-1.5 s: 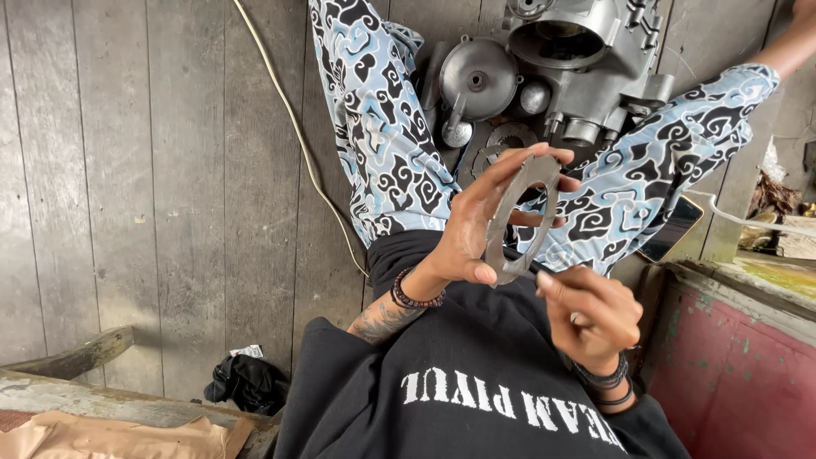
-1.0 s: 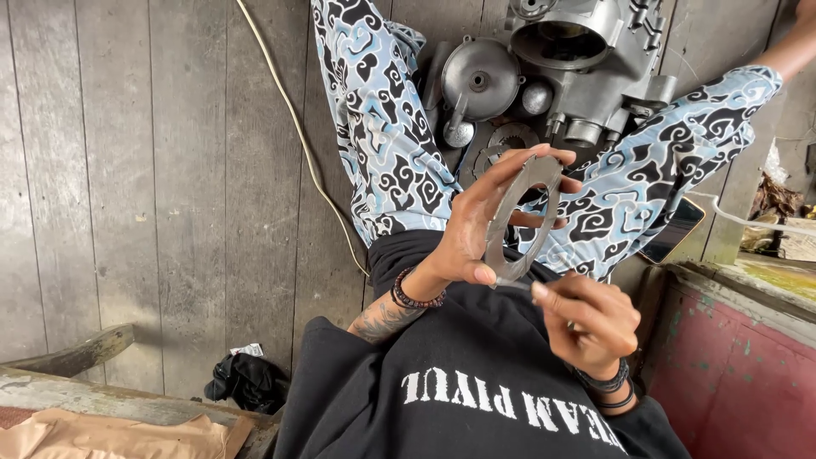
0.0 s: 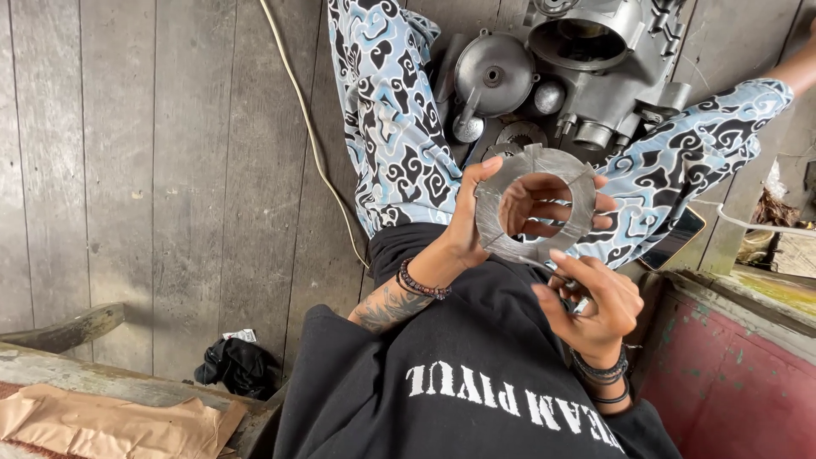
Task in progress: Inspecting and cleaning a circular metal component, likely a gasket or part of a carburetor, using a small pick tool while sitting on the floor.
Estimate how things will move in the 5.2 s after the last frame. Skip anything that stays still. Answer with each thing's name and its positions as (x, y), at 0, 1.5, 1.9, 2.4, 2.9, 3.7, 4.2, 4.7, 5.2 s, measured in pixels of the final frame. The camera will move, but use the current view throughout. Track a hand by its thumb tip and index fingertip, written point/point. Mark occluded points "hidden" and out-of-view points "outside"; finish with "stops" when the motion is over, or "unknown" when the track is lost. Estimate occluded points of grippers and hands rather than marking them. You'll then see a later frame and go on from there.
small black-handled file/pick tool: (561, 275) (548, 275) (549, 270) (545, 273) (540, 274) (547, 265) (539, 269) stops
left hand: (499, 146)/(583, 192) (506, 227)/(589, 136) (512, 232)/(588, 138) (507, 234)/(586, 140) (507, 236)/(584, 143) (505, 231)/(583, 143) (507, 233)/(582, 141) stops
right hand: (536, 275)/(552, 248) (559, 287)/(553, 277) (564, 287)/(555, 275) (562, 290)/(547, 277) (561, 289)/(545, 278) (562, 278)/(553, 270) (558, 286)/(544, 278) stops

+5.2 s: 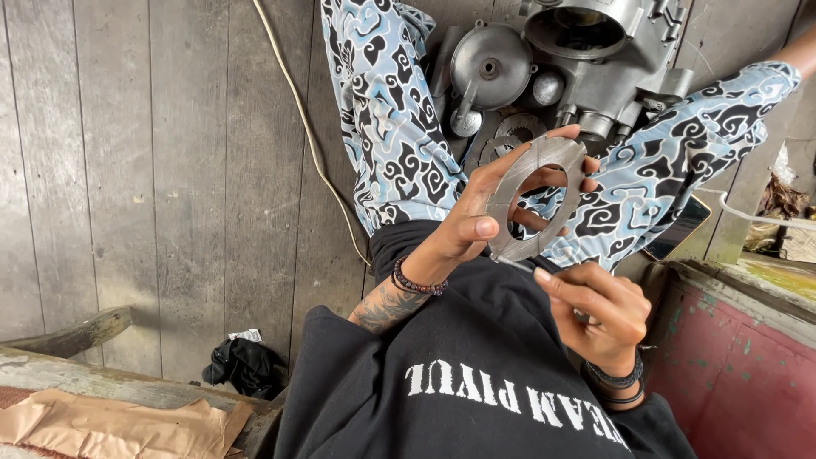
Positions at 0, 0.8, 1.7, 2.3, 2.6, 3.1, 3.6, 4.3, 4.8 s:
flat metal ring plate with outer tabs: (535, 200) (536, 207) (524, 201) (555, 211) (553, 210) (543, 199) stops
small black-handled file/pick tool: (534, 272) (542, 267) (583, 272) (555, 265) (556, 267) (542, 258) (540, 265) (532, 275) (533, 275)
left hand: (498, 231)/(575, 130) (493, 240)/(580, 141) (473, 165)/(573, 175) (504, 188)/(579, 179) (500, 257)/(595, 140) (480, 226)/(582, 131) (496, 246)/(587, 139) (494, 250)/(585, 139) (488, 250)/(577, 130)
right hand: (554, 283)/(540, 274) (559, 282)/(550, 273) (563, 278)/(588, 249) (534, 257)/(542, 243) (529, 263)/(542, 243) (558, 271)/(546, 252) (555, 277)/(538, 264) (551, 281)/(530, 279) (555, 281)/(533, 278)

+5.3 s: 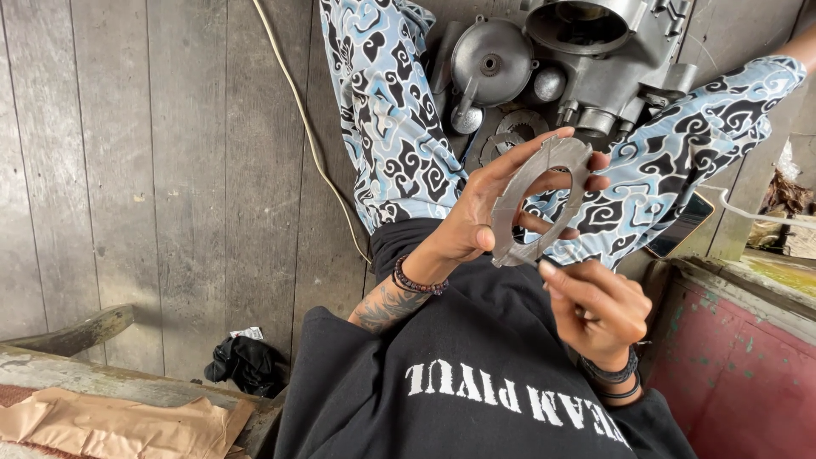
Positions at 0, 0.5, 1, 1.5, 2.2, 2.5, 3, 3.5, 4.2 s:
flat metal ring plate with outer tabs: (541, 201) (541, 204) (538, 202) (537, 202) (535, 202) (543, 209) (552, 209) (562, 211) (546, 201)
small black-handled file/pick tool: (541, 265) (543, 263) (530, 272) (530, 269) (523, 276) (537, 278) (567, 264) (568, 264) (541, 268)
left hand: (485, 253)/(574, 131) (484, 256)/(574, 134) (476, 253)/(573, 128) (473, 253)/(573, 129) (478, 255)/(570, 129) (489, 269)/(577, 134) (511, 209)/(597, 163) (524, 266)/(600, 143) (504, 255)/(582, 127)
right hand: (562, 274)/(539, 267) (564, 271)/(540, 268) (554, 280)/(529, 276) (551, 278)/(529, 272) (546, 280)/(523, 277) (539, 272)/(519, 269) (544, 255)/(563, 236) (524, 263)/(553, 248) (550, 278)/(547, 266)

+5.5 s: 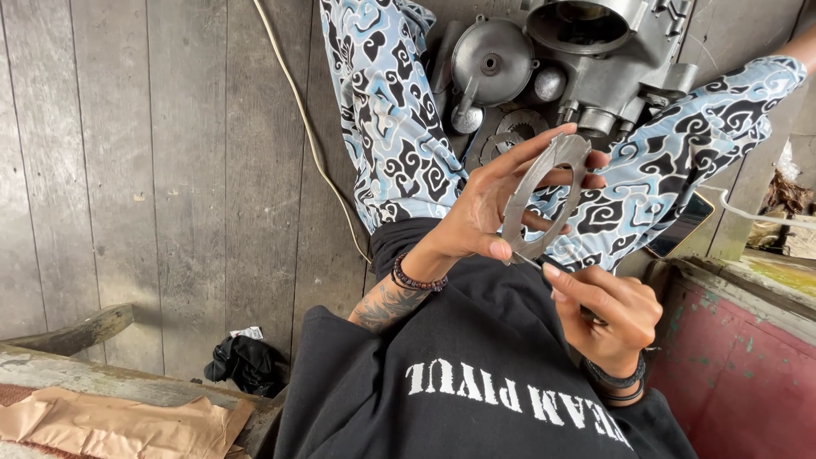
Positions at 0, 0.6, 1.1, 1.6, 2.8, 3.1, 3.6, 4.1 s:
flat metal ring plate with outer tabs: (546, 199) (549, 202) (553, 209) (551, 209) (548, 208) (545, 203) (537, 210) (547, 216)
small black-handled file/pick tool: (543, 269) (530, 276) (539, 282) (537, 282) (540, 277) (540, 272) (556, 263) (524, 283)
left hand: (514, 261)/(570, 131) (526, 275)/(572, 130) (518, 274)/(584, 144) (516, 275)/(581, 145) (513, 278)/(578, 143) (515, 275)/(571, 136) (489, 270)/(570, 141) (490, 269)/(582, 150)
right hand: (559, 279)/(550, 269) (553, 287)/(534, 274) (555, 287)/(545, 279) (554, 290)/(541, 279) (555, 287)/(545, 277) (556, 284)/(547, 273) (566, 274)/(559, 264) (542, 292)/(527, 280)

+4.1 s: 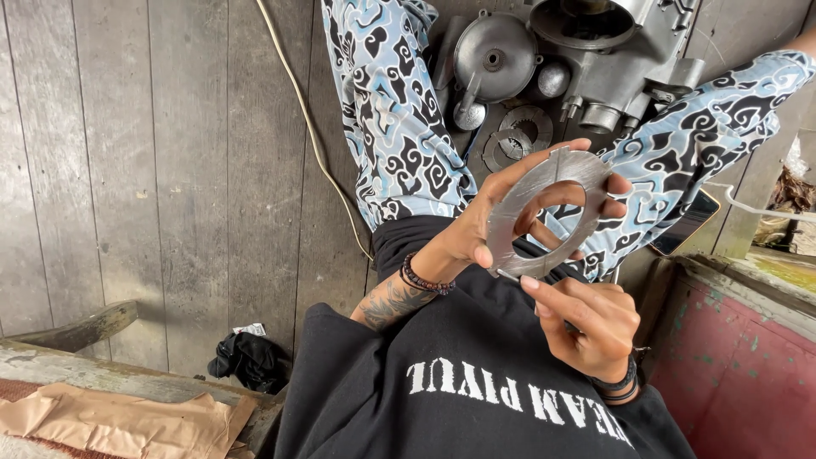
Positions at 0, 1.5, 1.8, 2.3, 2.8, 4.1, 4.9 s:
small black-handled file/pick tool: (524, 282) (532, 276) (538, 266) (532, 274) (526, 278) (527, 273) (536, 266)
left hand: (489, 268)/(583, 147) (497, 276)/(579, 144) (499, 276)/(577, 142) (497, 274)/(573, 142) (493, 276)/(571, 139) stops
right hand: (543, 291)/(528, 279) (549, 286)/(537, 273) (555, 280)/(543, 267) (548, 285)/(535, 273) (544, 289)/(529, 278) (542, 285)/(530, 272) (551, 281)/(542, 266)

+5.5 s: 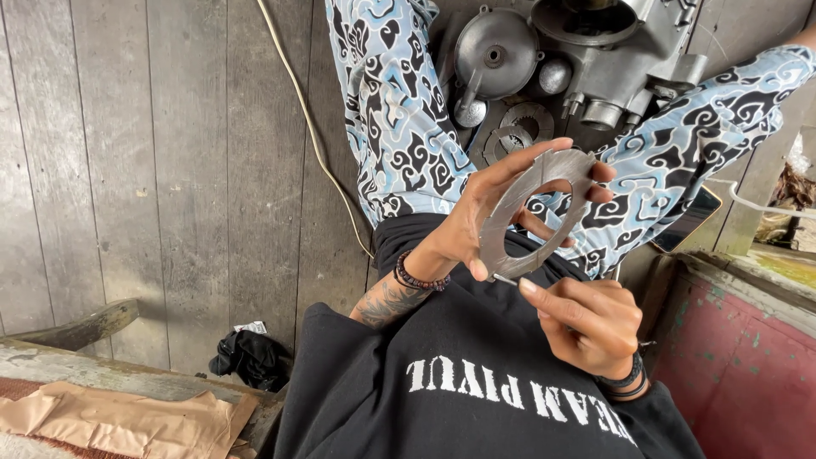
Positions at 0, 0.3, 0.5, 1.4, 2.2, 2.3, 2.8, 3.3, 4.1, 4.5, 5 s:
flat metal ring plate with outer tabs: (537, 214) (537, 211) (536, 213) (533, 215) (543, 220) (541, 218) (543, 223) (567, 222) (557, 200) (550, 201) (545, 205)
small black-handled file/pick tool: (522, 286) (527, 277) (523, 284) (531, 273) (532, 285) (534, 282) (515, 301) (564, 268) (576, 260) (547, 264) (547, 268)
left hand: (488, 287)/(568, 146) (493, 282)/(564, 139) (493, 287)/(566, 141) (487, 286)/(561, 144) (498, 294)/(574, 150) (501, 292)/(573, 146) (497, 294)/(578, 152) (519, 247)/(616, 160) (501, 238)/(599, 129) (497, 261)/(588, 134) (497, 267)/(579, 137)
right hand: (541, 295)/(524, 283) (547, 289)/(532, 275) (543, 294)/(528, 283) (546, 285)/(534, 272) (548, 294)/(535, 284) (551, 292)/(538, 281) (540, 307)/(519, 297) (539, 268)/(555, 256) (571, 280)/(555, 231) (555, 271)/(545, 253) (552, 272)/(537, 259)

